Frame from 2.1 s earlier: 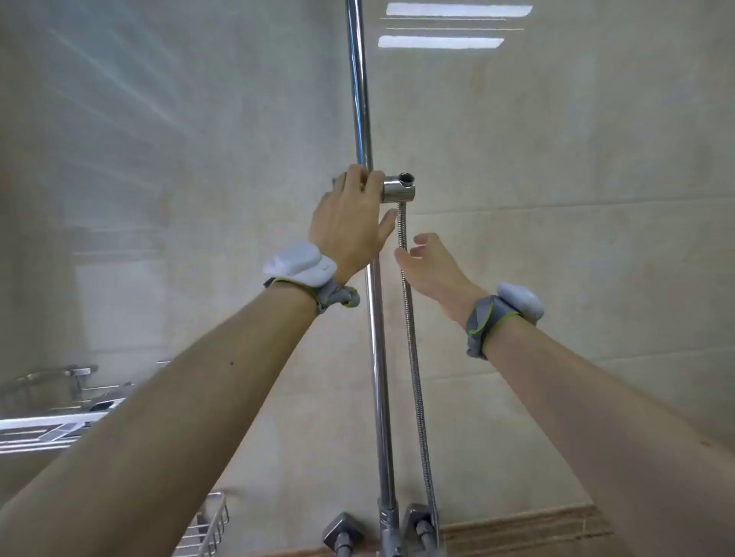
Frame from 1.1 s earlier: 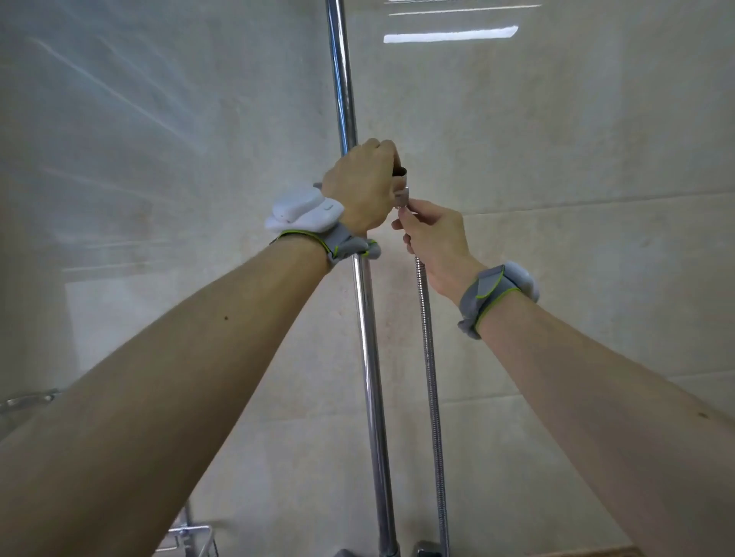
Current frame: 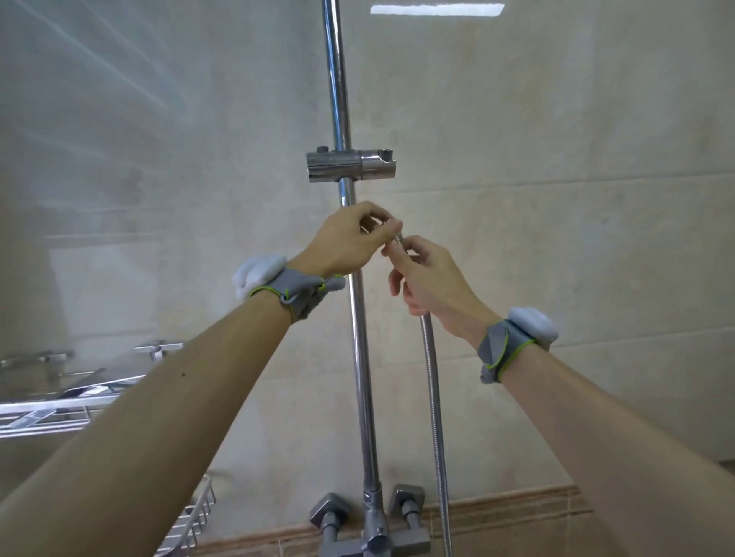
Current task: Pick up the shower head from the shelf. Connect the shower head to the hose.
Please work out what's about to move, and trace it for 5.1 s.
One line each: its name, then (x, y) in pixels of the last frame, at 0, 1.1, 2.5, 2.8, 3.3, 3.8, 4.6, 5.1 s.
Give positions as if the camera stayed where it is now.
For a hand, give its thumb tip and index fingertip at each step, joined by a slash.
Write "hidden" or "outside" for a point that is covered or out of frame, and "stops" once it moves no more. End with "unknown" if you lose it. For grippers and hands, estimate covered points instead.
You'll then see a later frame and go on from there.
flexible metal shower hose: (434, 385) (292, 471) (196, 555) (221, 533) (294, 532) (296, 530) (295, 514) (293, 508)
square chrome shower head: (103, 387) (103, 387) (108, 374) (156, 304) (270, 283) (283, 268) (284, 256) (293, 263)
left hand: (399, 219)/(392, 224) (243, 334)/(257, 348) (193, 423)/(181, 433) (218, 388)/(220, 413) (287, 383)/(303, 415) (287, 398)/(307, 398) (281, 376)/(298, 378) (287, 377)/(287, 387)
right hand: (387, 239)/(384, 259) (236, 357)/(227, 374) (141, 374)/(147, 356) (168, 320)/(189, 346) (263, 310)/(276, 341) (268, 284)/(279, 316) (260, 288)/(266, 308) (262, 331)/(275, 341)

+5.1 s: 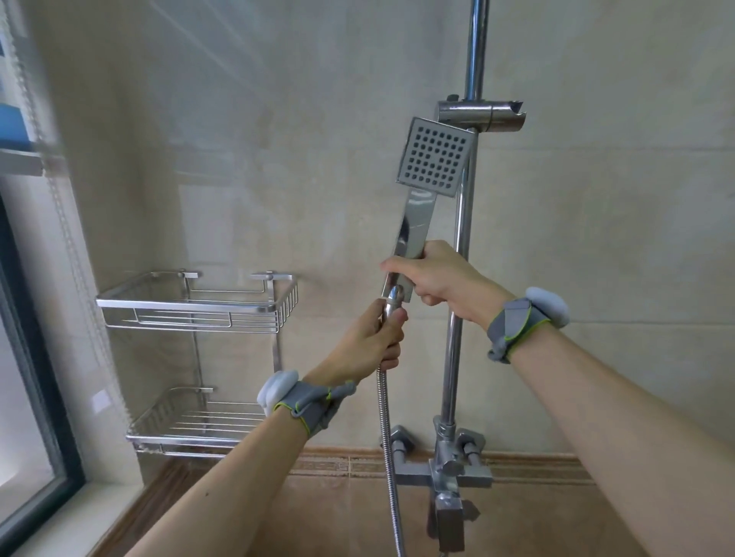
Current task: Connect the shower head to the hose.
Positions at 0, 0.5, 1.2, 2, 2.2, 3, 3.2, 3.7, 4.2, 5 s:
square chrome shower head: (419, 207) (415, 204) (417, 210) (404, 194) (401, 197) (412, 203) (411, 197) (407, 196) (406, 194) (400, 189)
left hand: (403, 309)/(401, 318) (390, 303)/(394, 312) (397, 309)/(402, 320) (388, 294)/(388, 307) (390, 303)/(389, 309) (388, 301)/(396, 306) (385, 294)/(397, 301) (385, 298)/(398, 306) (386, 293)/(399, 303) (384, 289)/(397, 299)
right hand: (384, 267)/(397, 276) (379, 271)/(389, 267) (384, 275)/(400, 274) (368, 257)/(375, 275) (366, 272)/(381, 275) (364, 256)/(388, 268) (369, 252)/(393, 266) (370, 258)/(383, 251) (375, 248)/(393, 255) (379, 242)/(399, 252)

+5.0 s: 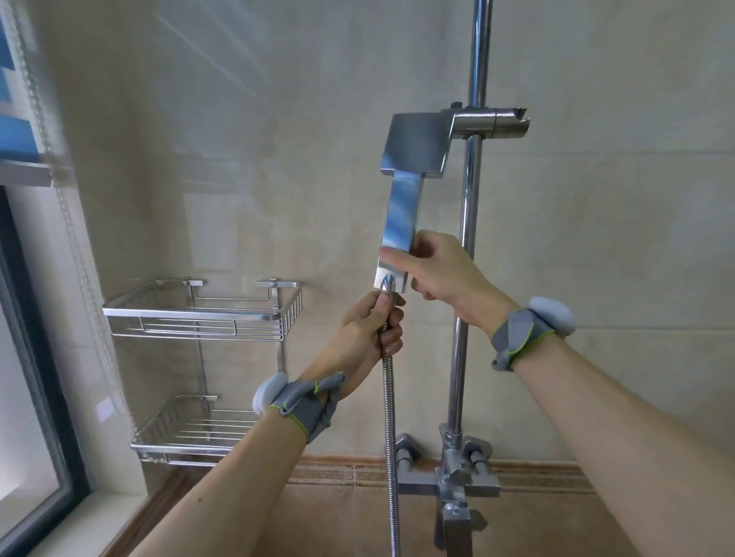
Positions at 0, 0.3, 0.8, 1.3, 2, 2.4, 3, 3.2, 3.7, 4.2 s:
flexible metal shower hose: (389, 425) (391, 425) (395, 426) (385, 427) (392, 425) (385, 424) (384, 424) (381, 425) (367, 427) (384, 429)
left hand: (388, 297)/(401, 307) (385, 296)/(399, 305) (390, 296)/(405, 307) (382, 294)/(398, 304) (387, 295)/(403, 306) (380, 294)/(394, 304) (387, 294)/(401, 306) (378, 293)/(391, 304) (366, 293)/(383, 306) (398, 299)/(397, 316)
right hand: (383, 250)/(403, 259) (381, 247)/(405, 250) (377, 234)/(397, 254) (376, 265)/(384, 253) (382, 266)/(391, 269) (375, 263)/(383, 259) (386, 241)/(401, 263) (372, 246)/(378, 261) (362, 259)/(376, 261) (382, 245)/(381, 262)

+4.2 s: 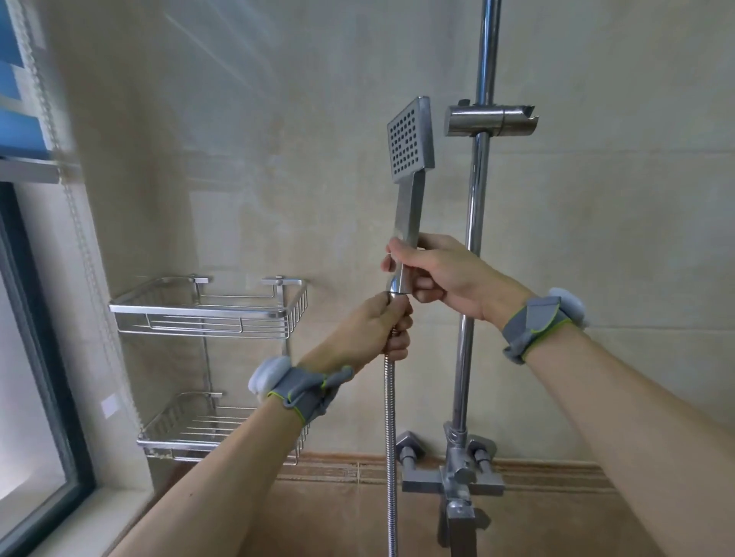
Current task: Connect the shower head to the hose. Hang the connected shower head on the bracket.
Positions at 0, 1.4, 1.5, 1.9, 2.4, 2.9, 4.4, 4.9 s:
flexible metal shower hose: (390, 427) (395, 437) (401, 436) (418, 436) (412, 428) (446, 397) (522, 295) (519, 288)
square chrome shower head: (410, 194) (425, 214) (429, 215) (423, 201) (404, 210) (452, 161) outside outside
left hand: (404, 297)/(404, 314) (413, 325)/(408, 338) (430, 332)/(410, 340) (452, 321)/(421, 323) (423, 328)/(417, 332) (468, 278)/(460, 286) (517, 191)/(525, 196) (513, 183)/(522, 190)
right hand: (389, 243)/(387, 260) (388, 227)/(405, 248) (389, 223)/(404, 247) (375, 226)/(407, 243) (368, 247)/(386, 256) (426, 212)/(442, 222) (564, 9)/(592, 19) outside/(582, 14)

